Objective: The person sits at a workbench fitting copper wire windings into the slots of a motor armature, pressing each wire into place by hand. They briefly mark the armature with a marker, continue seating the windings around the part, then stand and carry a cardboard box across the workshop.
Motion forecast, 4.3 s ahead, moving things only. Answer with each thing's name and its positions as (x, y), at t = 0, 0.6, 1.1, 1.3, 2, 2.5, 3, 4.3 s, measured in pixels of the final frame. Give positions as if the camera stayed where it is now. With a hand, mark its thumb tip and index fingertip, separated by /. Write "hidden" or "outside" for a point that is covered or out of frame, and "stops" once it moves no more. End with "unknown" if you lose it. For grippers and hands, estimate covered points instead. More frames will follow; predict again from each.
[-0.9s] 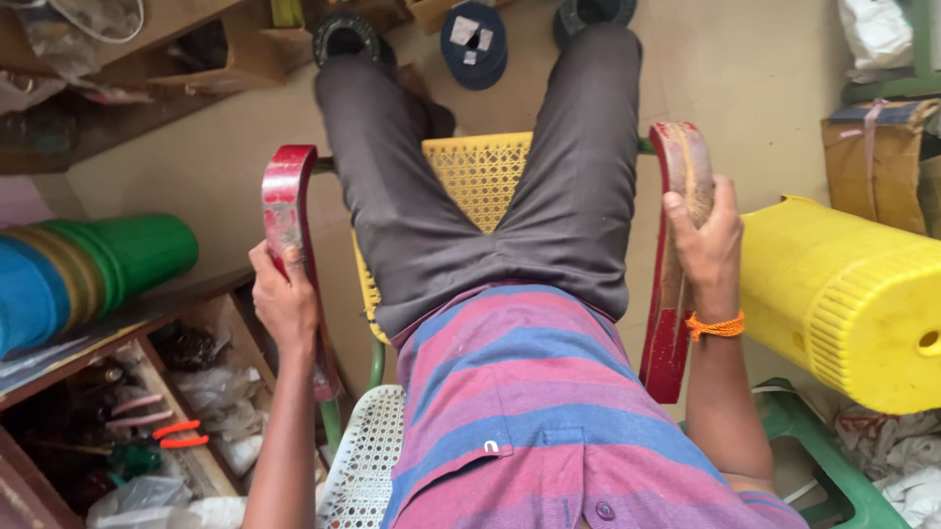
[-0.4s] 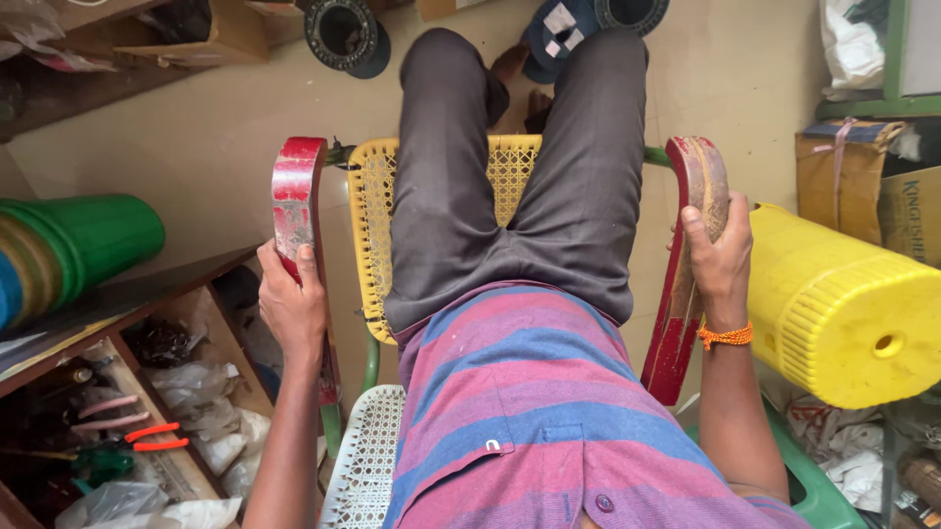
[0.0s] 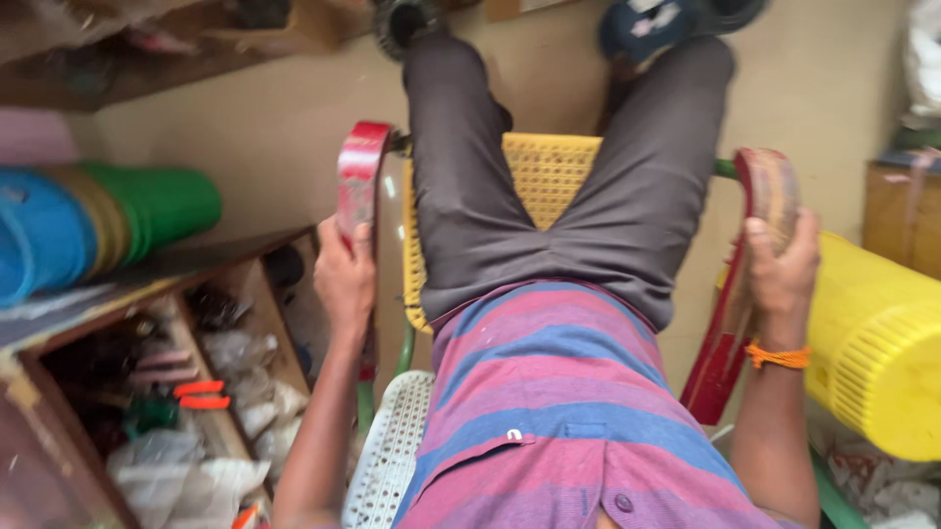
left hand: (360, 224)/(341, 217) (370, 265)/(335, 244) (368, 204)/(328, 182) outside outside outside outside unknown
right hand: (754, 222)/(773, 217) (731, 204)/(767, 183) (703, 213)/(717, 209) (684, 245)/(667, 270) (640, 285)/(622, 292) (654, 331)/(652, 327) (593, 504)/(586, 499) outside

